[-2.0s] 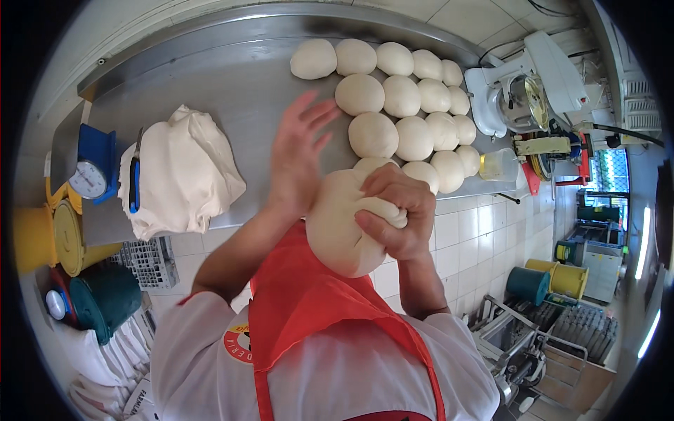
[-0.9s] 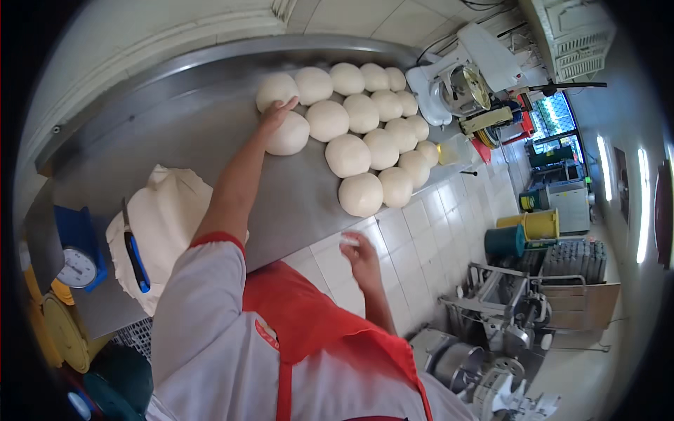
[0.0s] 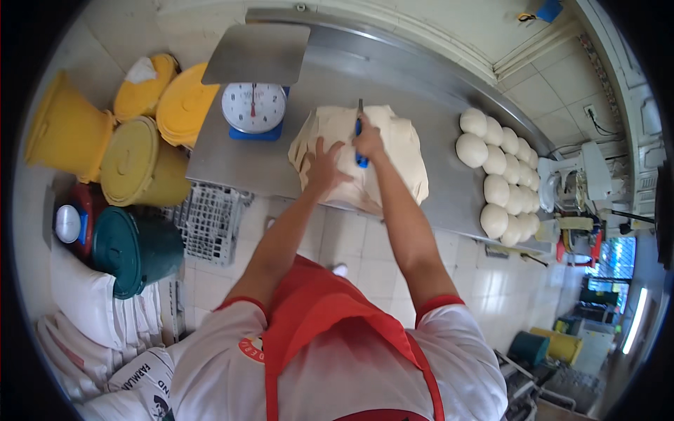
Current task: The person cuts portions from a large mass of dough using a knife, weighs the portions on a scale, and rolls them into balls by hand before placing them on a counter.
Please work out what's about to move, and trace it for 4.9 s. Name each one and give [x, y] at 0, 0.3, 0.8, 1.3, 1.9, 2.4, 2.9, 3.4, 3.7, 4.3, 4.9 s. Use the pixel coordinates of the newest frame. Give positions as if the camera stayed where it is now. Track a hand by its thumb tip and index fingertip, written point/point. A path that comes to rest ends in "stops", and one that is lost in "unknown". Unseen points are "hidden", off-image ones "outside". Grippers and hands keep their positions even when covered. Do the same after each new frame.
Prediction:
blue-handled knife: [360, 135] [365, 144] [341, 158] [315, 155] [301, 150] [377, 271] [358, 256] [339, 245] [334, 208] [304, 176] [295, 204]
dough ball: hidden hidden hidden [302, 183] [282, 183] [236, 160] [255, 44] [260, 47] stops
left hand: [348, 178]/[338, 143] [334, 171]/[335, 152] [314, 178]/[320, 162] [291, 190]/[296, 175] [297, 200]/[302, 176] [229, 168]/[224, 149] [265, 34]/[262, 26] [286, 45]/[279, 19] [325, 145]/[322, 129] [288, 160]/[284, 154] [262, 163]/[262, 162]
right hand: [356, 136]/[363, 112] [360, 155]/[364, 127] [347, 177]/[345, 153] [332, 179]/[323, 157] [312, 163]/[303, 143] [373, 285]/[379, 265] [352, 267]/[364, 250] [334, 254]/[346, 240] [329, 213]/[343, 192] [312, 184]/[312, 159] [299, 214]/[294, 191]

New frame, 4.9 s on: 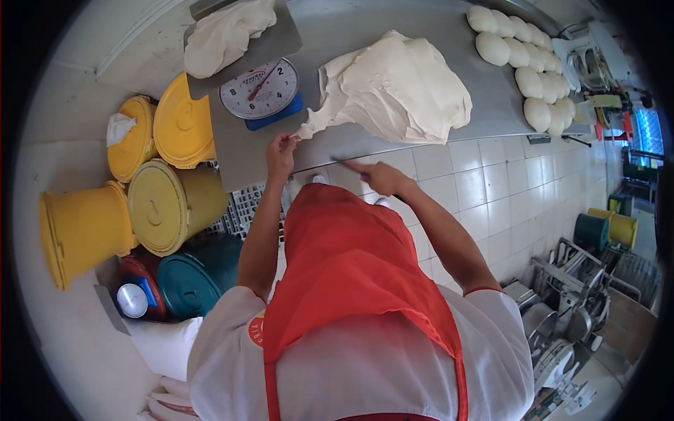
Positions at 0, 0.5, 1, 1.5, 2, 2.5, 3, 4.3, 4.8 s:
blue-handled knife: [352, 166] [326, 148] [402, 185] [404, 179] [390, 147] [388, 71] [400, 77] stops
dough ball: [225, 37] [225, 37] [225, 37] [225, 37] [225, 37] [226, 41] [294, 47] [545, 196] [576, 188]
small dough scrap: [306, 131] [299, 145] hidden hidden hidden hidden hidden hidden hidden
left hand: [294, 139]/[293, 138] [289, 147]/[287, 145] [183, 28]/[185, 20] [213, 22]/[218, 4] [333, 128]/[334, 117] [268, 42]/[251, 13] [255, 19]/[279, 16] [538, 168]/[531, 167] [572, 191]/[569, 178]
right hand: [359, 174]/[344, 153] [349, 174]/[332, 149] [405, 201]/[406, 178] [407, 196]/[408, 173] [389, 150]/[387, 122] [363, 82]/[367, 55] [320, 91]/[377, 1] [565, 203]/[552, 182] [583, 191]/[571, 170]

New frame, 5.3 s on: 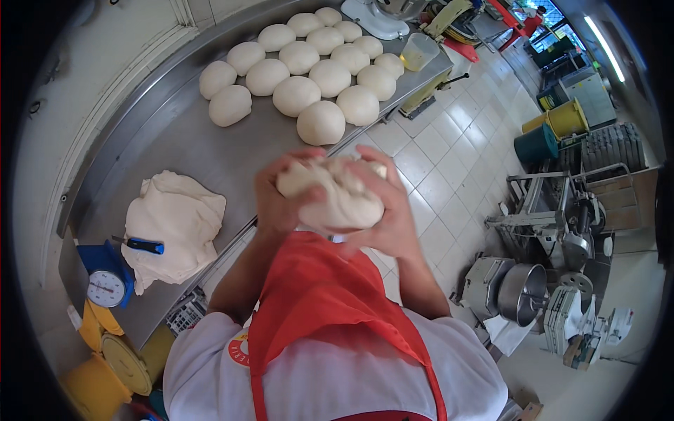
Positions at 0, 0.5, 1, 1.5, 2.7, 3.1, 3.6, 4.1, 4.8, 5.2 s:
blue-handled knife: [140, 244] [140, 244] [140, 244] [140, 244] [140, 244] [140, 244] [140, 244] [132, 230] [131, 250] [137, 272]
dough ball: [335, 196] [350, 225] [417, 237] [394, 206] [242, 110] [260, 127] [269, 124] stops
dough ball: hidden hidden hidden hidden hidden hidden hidden hidden [152, 267] [151, 284]
left hand: [323, 191]/[313, 168] [323, 201]/[327, 189] [428, 249]/[409, 248] [410, 188]/[381, 157] [217, 92]/[229, 73] [279, 118]/[255, 103] [120, 246]/[110, 250] [149, 243]/[136, 220] [144, 273]/[138, 259] [146, 303]/[141, 294]
right hand: [333, 248]/[346, 173] [362, 198]/[369, 204] [444, 264]/[446, 236] [413, 210]/[394, 170] [253, 110]/[342, 42] [273, 219]/[282, 182] [161, 243]/[149, 232] [135, 236]/[129, 213] [148, 268]/[137, 247] [154, 292]/[138, 270]

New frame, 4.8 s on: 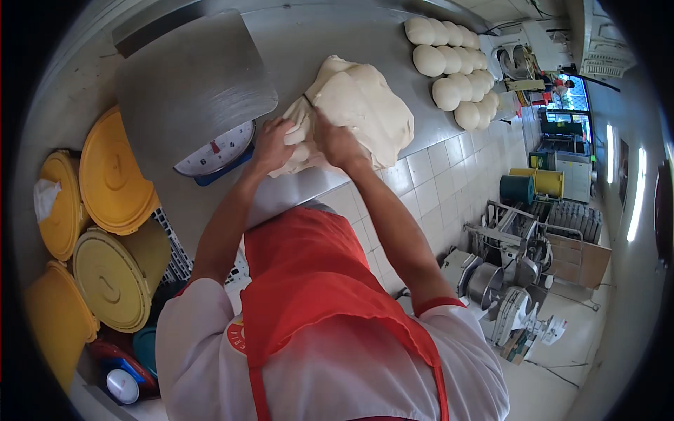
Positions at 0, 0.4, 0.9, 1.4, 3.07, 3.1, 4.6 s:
blue-handled knife: [314, 109] [320, 139] [294, 141] [359, 209] [369, 214] [367, 212] [374, 217]
dough ball: [295, 142] [286, 162] [274, 182] [276, 178] [201, 79] stops
left hand: [292, 145]/[293, 124] [271, 184]/[273, 170] [256, 208]/[255, 198] [281, 193]/[251, 154] [269, 94]/[237, 70] [300, 114]/[271, 84] [188, 31]/[157, 31]
right hand: [328, 140]/[320, 110] [341, 171]/[330, 137] [316, 172]/[302, 139] [362, 227]/[359, 203] [365, 219]/[369, 196] [364, 216]/[368, 193] [370, 220]/[373, 198]

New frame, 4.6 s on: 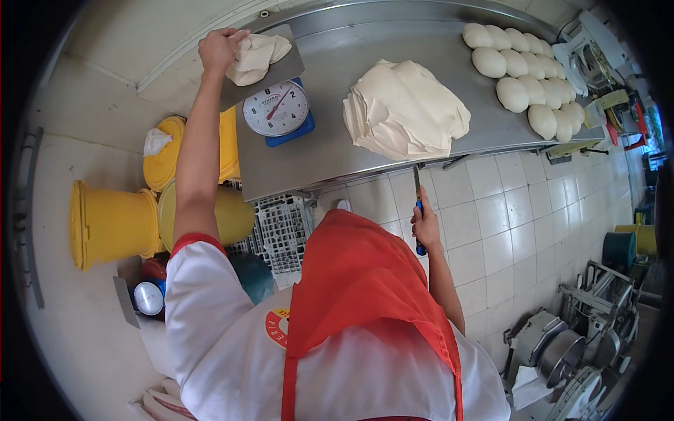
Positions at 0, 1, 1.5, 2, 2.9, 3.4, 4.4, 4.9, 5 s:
blue-handled knife: [419, 205] [392, 142] [378, 168] [388, 197] [421, 209] [400, 103] [398, 106] stops
dough ball: [256, 58] [256, 58] [256, 58] [256, 58] [256, 58] [256, 58] [370, 101] [465, 174] [484, 205]
small dough scrap: hidden hidden [361, 144] [326, 130] [237, 36] hidden hidden hidden hidden
left hand: [248, 32]/[234, 34] [376, 133]/[370, 123] [354, 148]/[354, 144] [316, 131]/[313, 128] [237, 30]/[229, 23] [271, 50]/[256, 24] [313, 79]/[309, 63] [478, 149]/[481, 147] [499, 194]/[502, 177]
right hand: [416, 209]/[422, 187] [389, 145]/[395, 120] [383, 187]/[380, 161] [394, 214]/[391, 190] [419, 218]/[424, 195] [403, 117]/[397, 95] [382, 85]/[389, 72] [508, 185]/[536, 161] [519, 221]/[523, 173]

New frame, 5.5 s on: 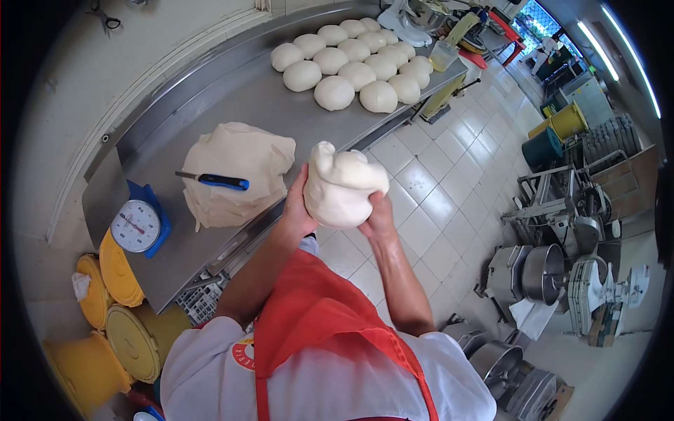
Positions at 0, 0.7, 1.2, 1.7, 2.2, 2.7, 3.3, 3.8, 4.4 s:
blue-handled knife: [215, 180] [215, 180] [215, 180] [215, 180] [215, 180] [215, 180] [215, 180] [215, 180] [201, 182]
dough ball: [342, 187] [396, 97] [411, 101] [482, 106] [475, 102] [409, 96] [380, 55] [354, 114] [338, 116]
left hand: [303, 160]/[333, 157] [380, 93]/[382, 94] [402, 107]/[390, 82] [483, 149]/[475, 84] [480, 124]/[436, 71] [372, 55]/[375, 63] [390, 57]/[384, 35] [364, 96]/[349, 87] [209, 206]/[186, 210]
right hand: [378, 191]/[357, 163] [439, 98]/[418, 100] [420, 122]/[416, 95] [500, 122]/[466, 77] [489, 127]/[463, 83] [408, 102]/[422, 96] [402, 53]/[404, 61] [394, 165]/[398, 156] [215, 186]/[206, 177]

